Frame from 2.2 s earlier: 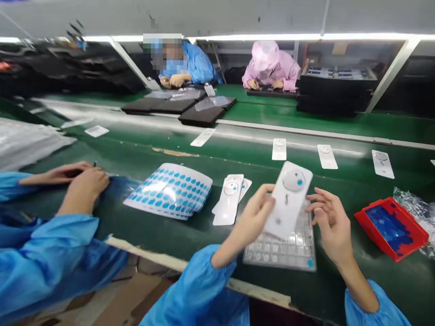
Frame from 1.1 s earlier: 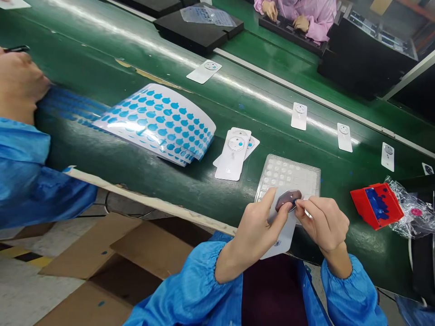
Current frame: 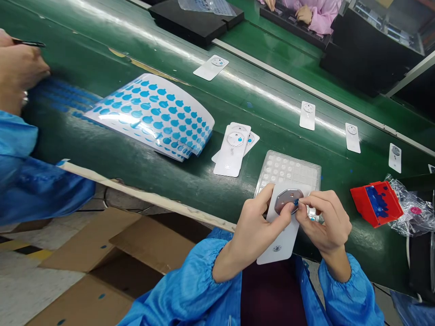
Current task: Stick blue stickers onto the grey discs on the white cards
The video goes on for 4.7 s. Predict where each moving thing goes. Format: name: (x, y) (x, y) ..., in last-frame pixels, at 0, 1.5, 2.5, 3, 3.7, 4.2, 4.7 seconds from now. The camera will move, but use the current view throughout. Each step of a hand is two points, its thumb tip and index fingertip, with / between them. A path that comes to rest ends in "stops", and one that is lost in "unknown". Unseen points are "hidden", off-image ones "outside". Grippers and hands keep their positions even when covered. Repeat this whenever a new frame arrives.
white card with grey disc: (281, 222) (287, 214) (284, 208) (292, 213) (290, 207) (290, 211) (274, 203)
left hand: (290, 205)/(283, 210) (294, 189)/(287, 194) (296, 208)/(299, 203) (296, 216)/(308, 201) (286, 213)/(294, 200) (283, 205)/(296, 202) (268, 182)/(270, 193)
right hand: (303, 200)/(299, 204) (304, 206)/(294, 200) (300, 205)/(294, 211) (301, 205)/(300, 214) (300, 209)/(301, 210) (296, 215)/(285, 217) (400, 214)/(408, 213)

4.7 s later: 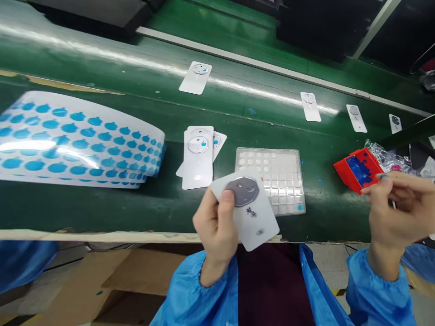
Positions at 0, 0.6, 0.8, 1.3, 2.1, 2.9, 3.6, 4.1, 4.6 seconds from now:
white card with grey disc: (246, 207) (241, 201) (248, 204) (254, 204) (255, 199) (256, 201) (262, 199) (277, 141) (291, 92)
left hand: (231, 187)/(241, 196) (223, 178)/(229, 193) (232, 180)/(239, 191) (236, 182)/(246, 192) (236, 184)/(243, 196) (238, 187)/(247, 198) (266, 166)/(262, 166) unknown
right hand: (379, 179)/(385, 177) (343, 164)/(346, 157) (289, 162)/(282, 157) (275, 156)/(275, 161) (257, 184)/(261, 184) (255, 188)/(257, 187) (305, 156)/(301, 165) (315, 149)/(312, 152) (315, 150)/(309, 153)

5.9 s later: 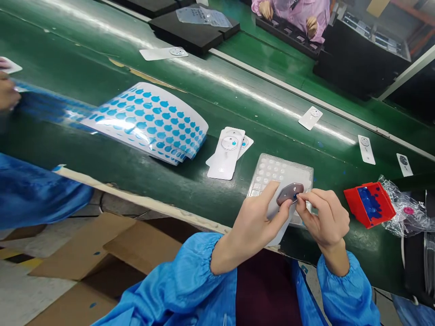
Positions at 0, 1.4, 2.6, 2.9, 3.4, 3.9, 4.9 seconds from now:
white card with grey disc: (283, 210) (251, 193) (250, 201) (254, 203) (257, 201) (260, 199) (268, 141)
left hand: (287, 201)/(282, 205) (249, 179)/(250, 178) (254, 191)/(258, 188) (258, 193)/(263, 192) (262, 200)/(267, 193) (264, 202)/(267, 194) (273, 127)/(271, 132)
right hand: (300, 195)/(298, 197) (376, 206)/(374, 208) (278, 202)/(278, 198) (284, 192)/(280, 191) (276, 191)/(282, 186) (276, 191)/(279, 186) (335, 174)/(331, 175)

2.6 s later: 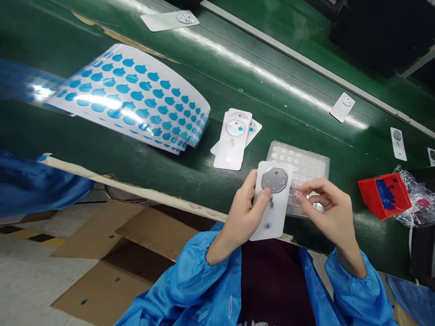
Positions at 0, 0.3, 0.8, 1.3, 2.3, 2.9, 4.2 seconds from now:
white card with grey disc: (271, 199) (276, 203) (282, 202) (285, 200) (283, 128) (304, 84) (304, 84)
white card with grey disc: (170, 20) (170, 20) (170, 20) (170, 20) (170, 20) (226, 15) (308, 195)
left hand: (270, 186)/(273, 181) (275, 188)/(279, 185) (280, 195)/(285, 188) (282, 197)/(285, 189) (288, 109)/(285, 116) (258, 39)/(249, 30) (313, 177)/(309, 175)
right hand: (298, 198)/(298, 194) (304, 187)/(299, 185) (296, 186)/(302, 181) (295, 186)/(299, 180) (354, 166)/(347, 165) (339, 165)/(334, 164) (314, 195)/(305, 200)

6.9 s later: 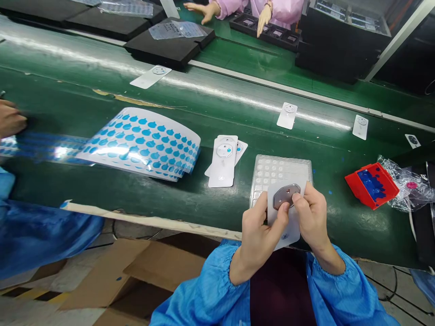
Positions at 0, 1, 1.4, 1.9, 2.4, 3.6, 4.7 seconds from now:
white card with grey disc: (284, 214) (282, 212) (280, 207) (279, 214) (281, 211) (284, 219) (288, 221)
left hand: (284, 203)/(281, 212) (280, 204)/(277, 210) (277, 206)/(277, 215) (281, 200)/(279, 207) (282, 204)/(282, 207) (287, 206)/(285, 216) (289, 212)/(290, 213)
right hand: (293, 193)/(283, 200) (291, 196)/(282, 201) (289, 197)/(284, 205) (295, 192)/(297, 175) (296, 193)/(295, 198) (300, 201)/(297, 207) (302, 200)/(303, 209)

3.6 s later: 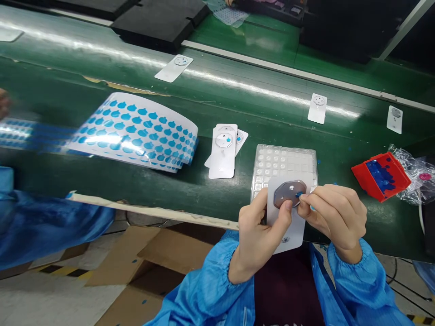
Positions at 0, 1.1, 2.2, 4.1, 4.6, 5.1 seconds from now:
white card with grey disc: (286, 213) (292, 216) (287, 209) (58, 93) (86, 104) (86, 104)
white card with grey disc: (173, 68) (173, 68) (173, 68) (173, 68) (173, 68) outside
left hand: (290, 200)/(287, 210) (292, 206)/(293, 207) (289, 187)/(289, 189) outside outside (110, 143)/(165, 141)
right hand: (304, 195)/(301, 200) (306, 194)/(307, 204) (358, 173)/(365, 179) unknown

